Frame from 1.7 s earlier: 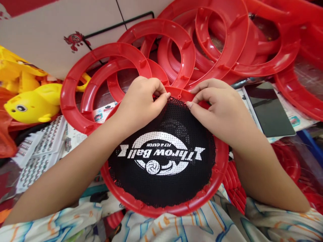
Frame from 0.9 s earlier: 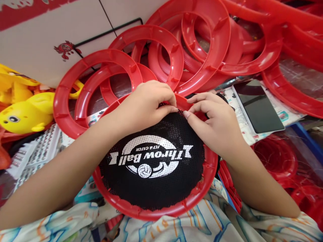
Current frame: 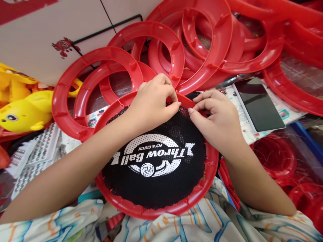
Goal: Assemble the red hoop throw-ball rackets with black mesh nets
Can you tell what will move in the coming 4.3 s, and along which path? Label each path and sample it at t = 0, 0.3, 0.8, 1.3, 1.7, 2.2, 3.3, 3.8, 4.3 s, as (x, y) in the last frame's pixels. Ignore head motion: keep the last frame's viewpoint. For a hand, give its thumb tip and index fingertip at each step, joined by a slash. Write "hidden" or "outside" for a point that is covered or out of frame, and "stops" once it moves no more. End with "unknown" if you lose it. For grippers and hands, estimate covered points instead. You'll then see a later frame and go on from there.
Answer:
red hoop with black mesh net: (156, 155) (156, 155) (155, 151) (161, 149) (199, 122) (200, 98) (210, 103) (183, 113) hidden
red plastic ring half: (97, 93) (97, 93) (97, 93) (97, 93) (97, 93) (97, 93) (103, 98) (54, 38) hidden
left hand: (176, 101)/(174, 106) (173, 99)/(175, 100) (142, 78)/(144, 71) (120, 187)/(125, 186) (126, 178)/(127, 147) (133, 146)/(128, 124) (121, 126)/(124, 114) unknown
right hand: (191, 109)/(193, 115) (198, 112)/(195, 113) (194, 121)/(188, 116) (198, 121)/(209, 98) (265, 95)/(271, 88) (291, 81)/(285, 78) (318, 71)/(303, 72) (262, 78)/(264, 73) unknown

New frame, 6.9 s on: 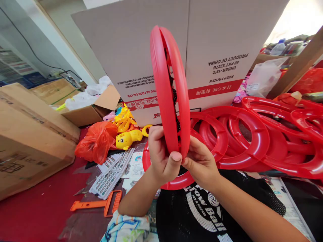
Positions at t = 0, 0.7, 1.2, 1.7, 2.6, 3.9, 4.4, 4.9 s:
red hoop with black mesh net: (164, 94) (163, 94) (169, 105) (185, 113) (189, 114) (167, 141) (171, 147) (183, 160)
red plastic ring half: (178, 93) (175, 92) (177, 103) (195, 114) (196, 115) (170, 137) (176, 146) (186, 158)
left hand: (183, 157)/(174, 129) (181, 154)/(172, 132) (184, 140)/(180, 129) (168, 137)/(174, 123) (189, 138)/(178, 127) (117, 147)/(115, 139) unknown
right hand: (182, 161)/(184, 132) (180, 160)/(180, 134) (178, 153)/(180, 125) (177, 157)/(183, 128) (181, 158)/(172, 142) (234, 127)/(274, 86) (244, 132)/(256, 101) (235, 132)/(239, 124)

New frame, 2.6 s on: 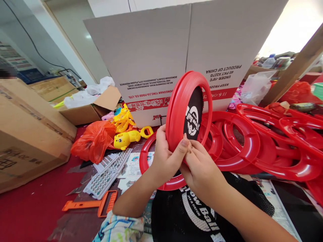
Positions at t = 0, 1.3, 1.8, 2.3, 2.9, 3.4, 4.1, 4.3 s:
red hoop with black mesh net: (187, 116) (170, 140) (174, 147) (183, 159) (185, 173) (179, 240) (153, 190) (152, 186)
red plastic ring half: (193, 117) (169, 135) (174, 144) (183, 156) (185, 168) (174, 208) (153, 181) (151, 177)
left hand: (186, 137)/(176, 127) (120, 143)/(118, 135) unknown
right hand: (178, 156)/(171, 141) (227, 129)/(260, 94) (235, 133)/(245, 106) (228, 133)/(232, 126) (243, 162)/(248, 135) unknown

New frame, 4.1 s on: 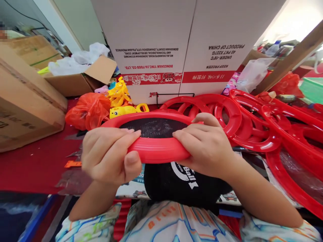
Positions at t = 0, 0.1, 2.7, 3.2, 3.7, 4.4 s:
red hoop with black mesh net: (151, 138) (150, 139) hidden hidden (148, 141) (139, 140)
red plastic ring half: (151, 132) (150, 133) hidden hidden (146, 131) (138, 134)
right hand: (171, 146)/(176, 139) (164, 148)/(170, 139) unknown

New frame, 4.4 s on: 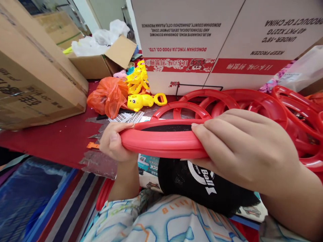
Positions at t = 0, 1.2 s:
left hand: (114, 134)/(134, 126) (89, 129)/(128, 127)
right hand: (188, 146)/(202, 139) (191, 159)/(195, 135)

